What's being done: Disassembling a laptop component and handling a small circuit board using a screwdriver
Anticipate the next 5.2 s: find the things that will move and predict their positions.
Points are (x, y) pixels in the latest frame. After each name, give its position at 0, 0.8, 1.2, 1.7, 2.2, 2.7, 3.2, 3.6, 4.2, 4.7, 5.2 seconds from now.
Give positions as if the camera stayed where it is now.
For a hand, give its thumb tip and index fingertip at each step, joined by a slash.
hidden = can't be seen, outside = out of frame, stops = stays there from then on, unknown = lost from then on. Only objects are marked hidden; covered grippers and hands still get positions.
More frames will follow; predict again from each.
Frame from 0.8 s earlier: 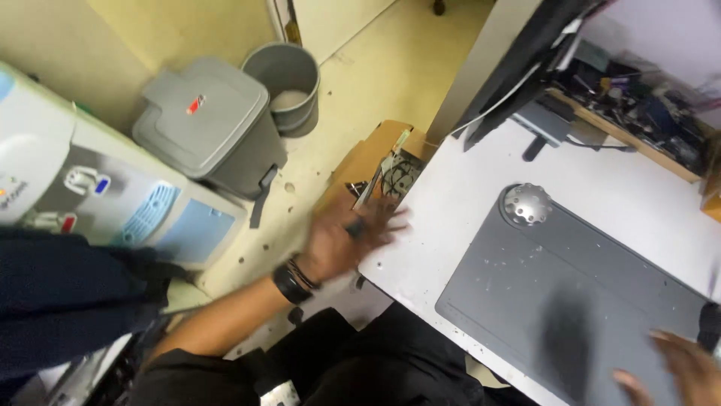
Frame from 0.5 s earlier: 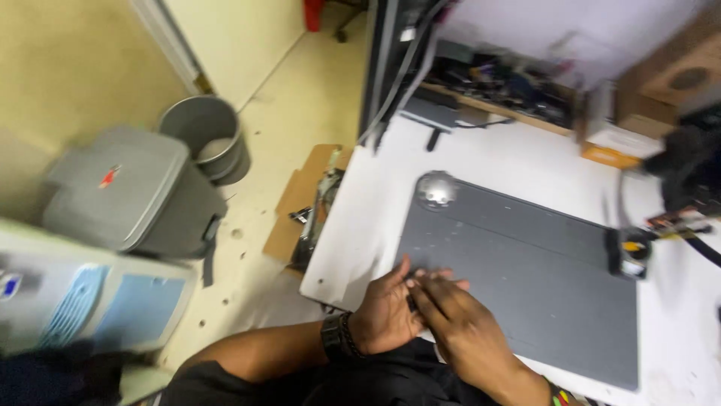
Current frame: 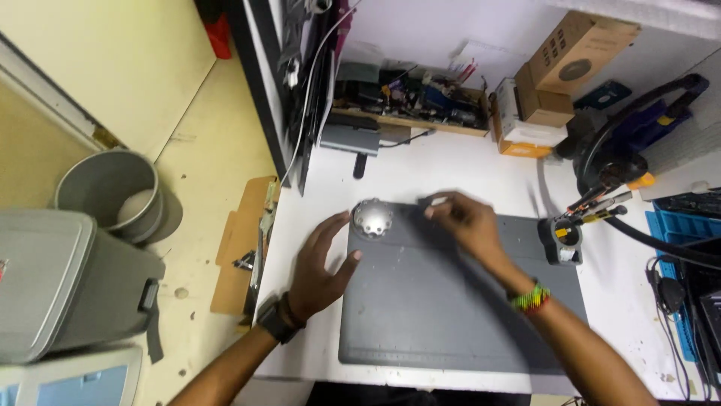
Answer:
small black component: (427, 203) (443, 94) hidden hidden hidden hidden hidden hidden hidden hidden hidden
black power cable with plug: (670, 295) (670, 295) (670, 295) (670, 295) (670, 295) (670, 295) (670, 295) (670, 295) (679, 289) (690, 293) (712, 298)
left hand: (355, 253)/(349, 220) (354, 253)/(369, 245) (349, 251)/(363, 243) (353, 254)/(362, 248) (365, 249)/(369, 242) (364, 264)/(359, 237) (350, 250)/(342, 223) (341, 255)/(328, 232) (273, 248)/(268, 238) (296, 294)/(295, 275) (312, 325)/(301, 302)
right hand: (432, 212)/(432, 200) (443, 96)/(439, 89) (413, 103)/(404, 92) (432, 202)/(425, 187) (578, 323)/(588, 306) (586, 325)/(598, 308) (582, 326)/(601, 313) (582, 329)/(602, 317) (671, 303)/(686, 300) (690, 308)/(687, 307) (601, 342)/(603, 330)

